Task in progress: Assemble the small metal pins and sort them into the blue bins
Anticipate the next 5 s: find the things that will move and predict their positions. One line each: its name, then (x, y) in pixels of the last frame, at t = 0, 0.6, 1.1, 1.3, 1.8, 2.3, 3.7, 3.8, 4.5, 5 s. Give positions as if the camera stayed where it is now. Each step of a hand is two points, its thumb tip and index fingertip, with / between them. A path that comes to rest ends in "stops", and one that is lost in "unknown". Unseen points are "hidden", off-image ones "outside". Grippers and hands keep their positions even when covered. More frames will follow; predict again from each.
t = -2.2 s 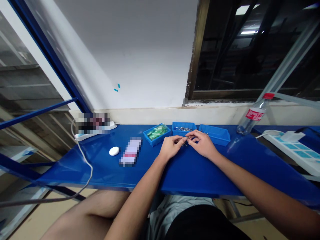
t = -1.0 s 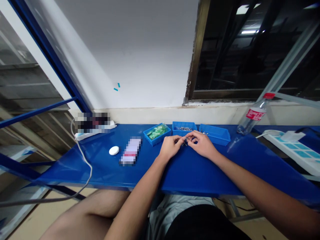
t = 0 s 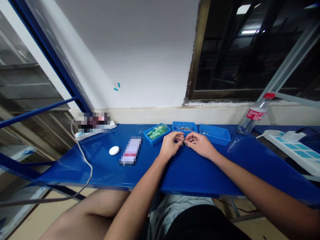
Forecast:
small metal pin: (185, 139) (185, 138) (184, 139) (184, 139) (192, 131) hidden hidden hidden hidden hidden
small metal pin: hidden hidden hidden hidden hidden hidden (184, 137) (183, 137) (198, 128) (200, 128)
left hand: (182, 142)/(184, 135) (186, 139)/(186, 140) (180, 143)/(182, 142) (182, 142)/(181, 141) (181, 135)/(181, 135) (171, 129)/(175, 130) (184, 140)/(186, 138) (183, 140)/(185, 137) (179, 136)/(182, 132) (178, 135)/(180, 131)
right hand: (184, 141)/(186, 140) (187, 141)/(185, 140) (185, 142)/(186, 141) (185, 141)/(188, 141) (195, 135)/(192, 133) (191, 138)/(187, 138) (186, 140)/(185, 139) (186, 139)/(185, 138) (199, 131)/(196, 129) (202, 130)/(201, 123)

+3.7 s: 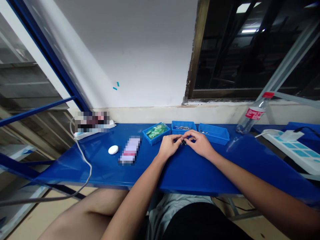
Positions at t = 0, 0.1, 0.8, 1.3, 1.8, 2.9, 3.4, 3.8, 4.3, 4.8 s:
small metal pin: (182, 137) (182, 137) (197, 128) (199, 127) (204, 129) hidden hidden hidden hidden hidden
left hand: (183, 139)/(184, 137) (182, 140)/(183, 137) (178, 136)/(181, 132) (177, 134)/(179, 131) (176, 135)/(178, 132) (178, 139)/(181, 137) (182, 141)/(185, 137) (180, 140)/(184, 139) (181, 138)/(186, 140) (182, 137)/(185, 140)
right hand: (185, 139)/(184, 138) (184, 138)/(184, 137) (198, 131)/(195, 128) (201, 130)/(200, 123) (204, 129)/(204, 123) (183, 143)/(180, 143) (183, 139)/(182, 139) stops

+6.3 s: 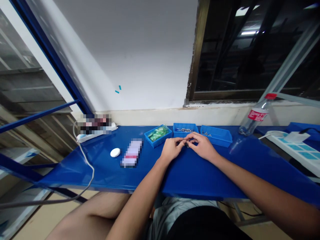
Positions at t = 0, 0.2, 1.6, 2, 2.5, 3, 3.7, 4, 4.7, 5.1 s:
small metal pin: (186, 140) (185, 140) (204, 132) hidden hidden hidden hidden hidden hidden hidden
right hand: (187, 142)/(186, 141) (187, 141)/(186, 139) (206, 133)/(205, 133) (192, 139)/(189, 137) (189, 143)/(186, 139) (187, 142)/(186, 142) (189, 143)/(186, 141) (187, 142)/(185, 142) (188, 142)/(187, 138) (203, 131)/(203, 130)

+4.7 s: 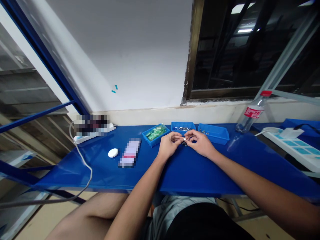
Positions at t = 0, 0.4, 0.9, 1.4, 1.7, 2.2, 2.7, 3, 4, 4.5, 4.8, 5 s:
small metal pin: hidden hidden hidden (182, 140) (182, 137) (186, 138) (181, 138) (195, 128) hidden hidden hidden hidden
left hand: (183, 141)/(182, 137) (182, 146)/(184, 142) (184, 147)/(187, 144) (178, 145)/(183, 144) (183, 139)/(181, 135) (185, 139)/(186, 138) (179, 141)/(182, 138) (185, 145)/(186, 140) (185, 138)/(182, 137) (184, 138)/(185, 139) (181, 140)/(184, 137) (181, 141)/(184, 137)
right hand: (186, 140)/(185, 136) (200, 130)/(200, 128) (188, 137)/(188, 138) (186, 139)/(185, 141) (184, 140)/(182, 136) (186, 138)/(184, 138) (182, 139)/(182, 138) (195, 130)/(193, 127) (186, 139)/(184, 136) stops

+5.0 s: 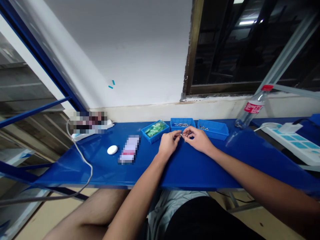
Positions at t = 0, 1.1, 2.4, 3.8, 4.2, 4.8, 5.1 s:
left hand: (180, 138)/(184, 133) (180, 138)/(180, 126) (185, 144)/(188, 143) (181, 138)/(183, 134) stops
right hand: (183, 136)/(183, 135) (183, 137)/(183, 134) (190, 132)/(189, 133) (185, 136)/(183, 135) stops

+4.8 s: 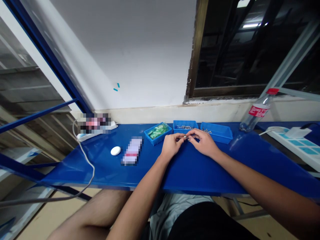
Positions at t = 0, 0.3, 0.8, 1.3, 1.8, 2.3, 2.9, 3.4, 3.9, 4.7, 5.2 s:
small metal pin: (186, 137) (186, 136) (187, 134) (194, 130) hidden hidden hidden hidden hidden hidden hidden
right hand: (189, 137)/(187, 137) (188, 138)/(187, 136) (190, 136)/(189, 130) (196, 132)/(193, 129) (200, 130)/(199, 130) (191, 135)/(191, 136) (191, 136)/(188, 134) (187, 138)/(188, 134) (189, 139)/(187, 137) stops

